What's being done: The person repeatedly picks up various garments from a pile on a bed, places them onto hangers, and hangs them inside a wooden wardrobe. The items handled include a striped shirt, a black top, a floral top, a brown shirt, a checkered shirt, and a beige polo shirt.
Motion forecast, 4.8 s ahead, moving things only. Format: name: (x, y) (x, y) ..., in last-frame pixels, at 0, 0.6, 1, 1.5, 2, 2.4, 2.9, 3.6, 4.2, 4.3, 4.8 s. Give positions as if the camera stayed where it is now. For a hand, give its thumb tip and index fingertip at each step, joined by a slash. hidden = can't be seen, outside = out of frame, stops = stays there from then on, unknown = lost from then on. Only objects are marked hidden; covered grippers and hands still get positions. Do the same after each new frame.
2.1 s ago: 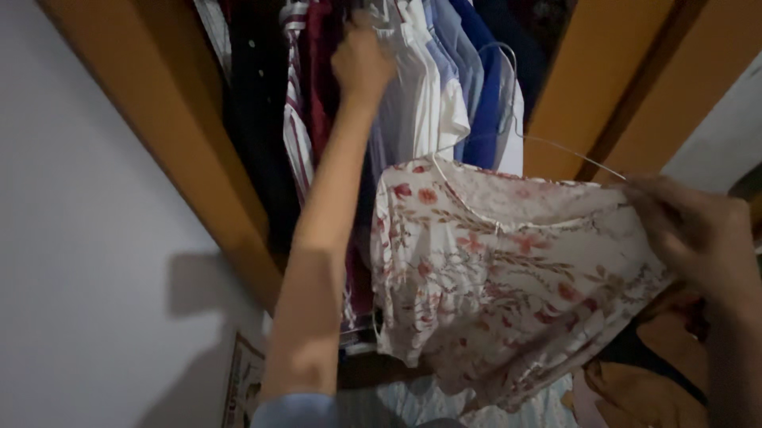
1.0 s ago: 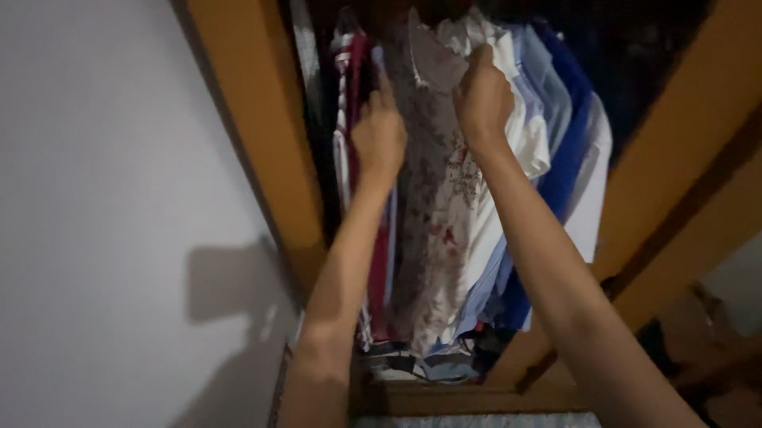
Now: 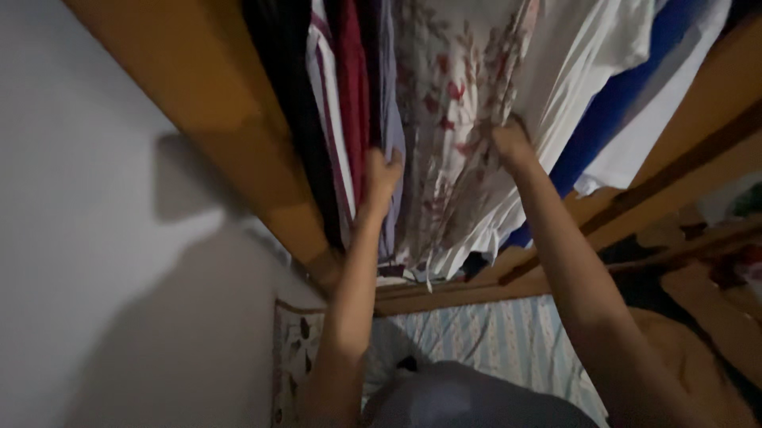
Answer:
floral top on wire hanger: (458, 107) (460, 134) (450, 161) (472, 134) (452, 144) stops
lavender shirt on black hanger: (391, 107) (408, 114) (424, 93) (424, 93) (389, 97) (417, 89) (587, 228) (550, 357) (377, 148) (369, 109) (360, 69)
maroon and white striped shirt: (330, 119) (330, 119) (330, 119) (330, 119) (348, 146) (368, 123) (418, 30) (418, 81) stops
dark red garment: (355, 95) (355, 95) (355, 95) (355, 95) (364, 135) (382, 129) (483, 132) (411, 129) stops
black buttoned garment: (292, 107) (292, 107) (292, 107) (292, 107) (292, 107) (292, 107) (292, 107) (336, 106) (279, 43) (289, 41) (290, 58)
left hand: (399, 149)/(388, 158) (410, 203)/(399, 204) (466, 276)/(462, 268) (471, 202)/(473, 193) (371, 6)/outside (390, 14)/outside outside (365, 248)/(366, 180) (322, 90)/(306, 90) (335, 87)/(322, 90) (350, 89)/(353, 85)
right hand: (483, 127)/(479, 121) (449, 200)/(451, 192) (471, 294)/(468, 274) (486, 182)/(481, 174) outside outside (687, 268)/(689, 245) (697, 381)/(652, 345) outside outside outside

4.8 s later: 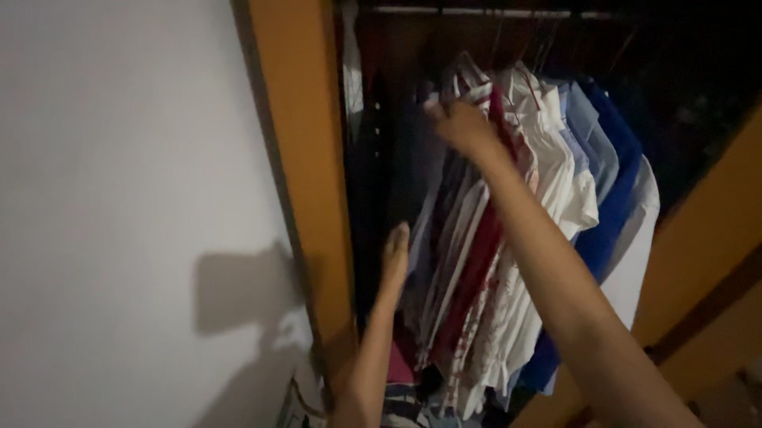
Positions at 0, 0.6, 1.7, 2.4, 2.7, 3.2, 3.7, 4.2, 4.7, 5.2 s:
lavender shirt on black hanger: (419, 214) (421, 214) (428, 259) (378, 104) (394, 118) (390, 180) (390, 180) hidden hidden hidden
maroon and white striped shirt: (458, 226) (459, 248) (618, 398) (438, 223) (447, 240) (456, 244) (434, 257) (434, 257) hidden hidden
dark red garment: (479, 256) (479, 256) (459, 214) (387, 224) (407, 256) (409, 282) (409, 256) stops
left hand: (405, 228)/(404, 224) (433, 251)/(431, 229) (465, 129)/(458, 126) (391, 129)/(392, 135) (414, 148)/(412, 145) (425, 227)/(410, 206) outside outside outside outside
right hand: (440, 111)/(455, 108) (464, 146)/(474, 121) outside (498, 126)/(507, 89) (469, 143)/(487, 102) (481, 223)/(499, 177) outside outside outside outside

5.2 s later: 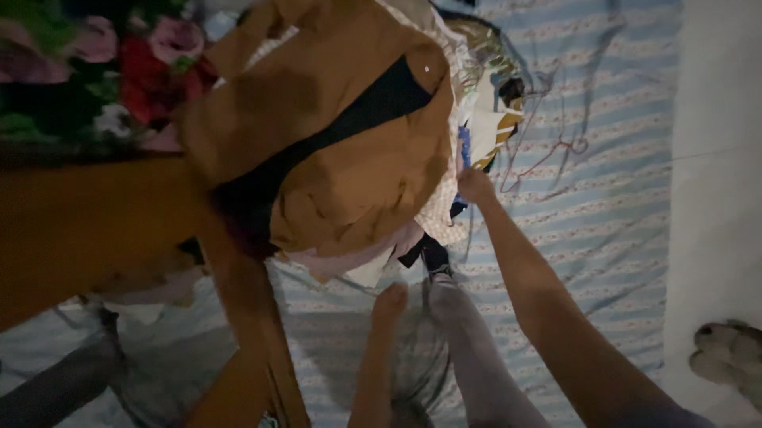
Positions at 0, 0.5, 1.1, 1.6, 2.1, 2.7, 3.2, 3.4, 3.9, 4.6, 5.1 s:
black top on wire hanger: (321, 140) (321, 140) (321, 140) (321, 140) (295, 179) (314, 175) (313, 225) (293, 237) outside outside outside
brown shirt: (339, 143) (339, 143) (326, 149) (313, 148) (331, 127) (352, 139) (375, 146) (368, 171) (317, 248) stops
left hand: (408, 281)/(404, 281) (402, 239)/(400, 231) (408, 239)/(408, 235) (388, 203)/(385, 197) (354, 158)/(368, 155) (358, 174)/(369, 179) (330, 281)/(340, 283) (269, 339)/(293, 334) outside outside unknown
right hand: (453, 174)/(454, 174) (432, 98)/(461, 88) (434, 100)/(443, 91) (415, 152)/(418, 138) (418, 188)/(415, 177) (465, 158)/(457, 146) (494, 90)/(494, 76) (446, 171)/(435, 158) outside unknown

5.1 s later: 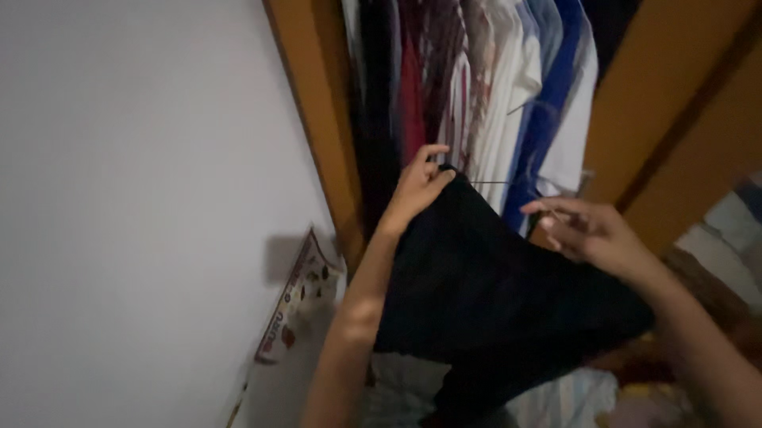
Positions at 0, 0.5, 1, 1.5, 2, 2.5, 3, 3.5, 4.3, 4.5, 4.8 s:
lavender shirt on black hanger: (394, 83) (394, 83) outside outside outside outside outside outside outside outside hidden
dark red garment: (412, 95) (412, 95) (412, 95) (412, 95) (412, 95) (412, 95) (412, 95) (407, 88) (426, 120) (456, 133) (474, 154)
black top on wire hanger: (488, 297) (564, 243) (483, 102) (395, 78) (335, 82) (323, 104) (357, 99) (316, 28) stops
black buttoned garment: (375, 107) (370, 48) (374, 59) outside (393, 54) stops
left hand: (448, 166)/(444, 144) (355, 55)/(338, 34) outside outside (354, 121)/(356, 121) (372, 185)/(359, 179) (391, 211)/(385, 221) (422, 217)/(421, 202) (412, 198)/(414, 192) (425, 212)/(422, 200) (449, 267)/(450, 256)
right hand: (544, 223)/(526, 211) (544, 158)/(514, 154) (528, 118)/(507, 127) (437, 13)/(421, 26) outside (319, 48)/(337, 13) (383, 219)/(383, 211) (447, 66)/(441, 51) (450, 25)/(442, 11) (461, 70)/(483, 43) (438, 242)/(447, 225)

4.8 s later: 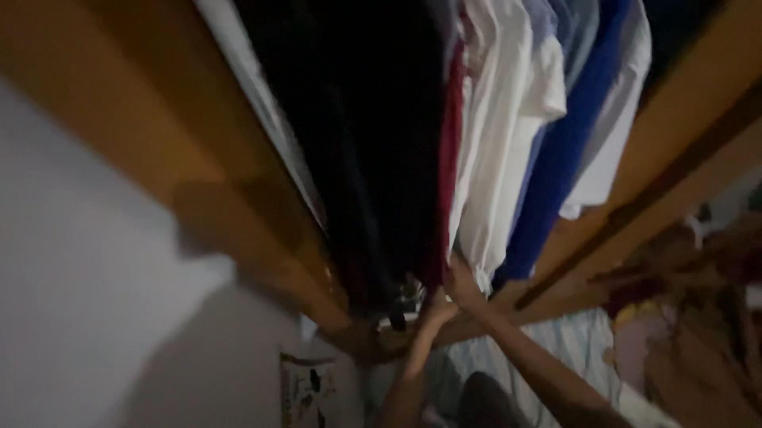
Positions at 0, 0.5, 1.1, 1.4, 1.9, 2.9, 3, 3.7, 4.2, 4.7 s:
brown shirt: (708, 357) (708, 357) (708, 357) (708, 357) (708, 357) outside outside outside outside outside
left hand: (467, 290)/(460, 275) (604, 419)/(600, 412) outside outside outside/(728, 426) outside outside outside outside outside
right hand: (445, 268)/(447, 246) outside outside outside outside outside outside outside outside outside

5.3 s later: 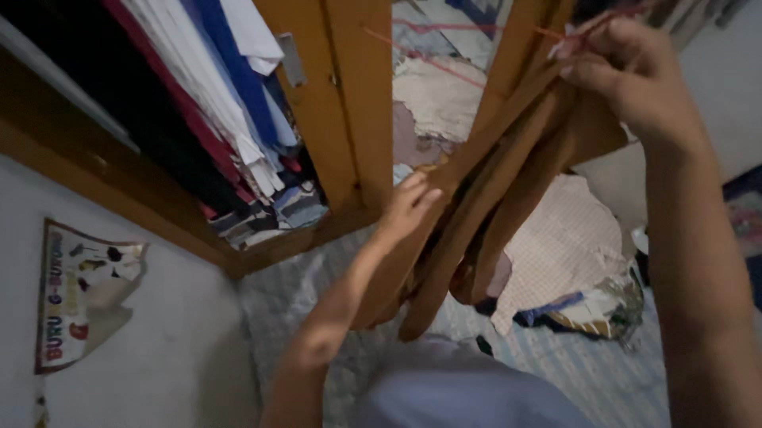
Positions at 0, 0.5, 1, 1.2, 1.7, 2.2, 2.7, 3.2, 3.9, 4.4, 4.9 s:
brown shirt: (482, 208) (462, 195) (436, 237) (432, 241) (430, 247) (432, 234) (431, 228) (415, 216) (372, 237) (353, 225) (375, 197)
red wire hanger: (524, 42) (517, 132) (508, 151) (511, 162) (485, 149) (460, 133) (513, 163) (402, 172) (372, 159) (310, 180) (301, 138)
left hand: (434, 193)/(426, 183) (377, 143)/(370, 139) (358, 130)/(363, 115) (363, 138)/(366, 126) (415, 168)/(420, 165) (415, 180)/(403, 183) (364, 169)/(352, 198) (361, 167)/(329, 178) (349, 150)/(314, 166) (287, 165)/(260, 179) (258, 133)/(251, 140)
right hand: (569, 70)/(574, 62) (540, 157)/(522, 150) (532, 182)/(511, 181) (526, 201)/(500, 198) (469, 168)/(470, 157) (494, 144)/(496, 111) (503, 138)/(504, 137) (479, 125)/(498, 134) (437, 182)/(441, 175) (426, 151)/(432, 149) (464, 145)/(475, 139)

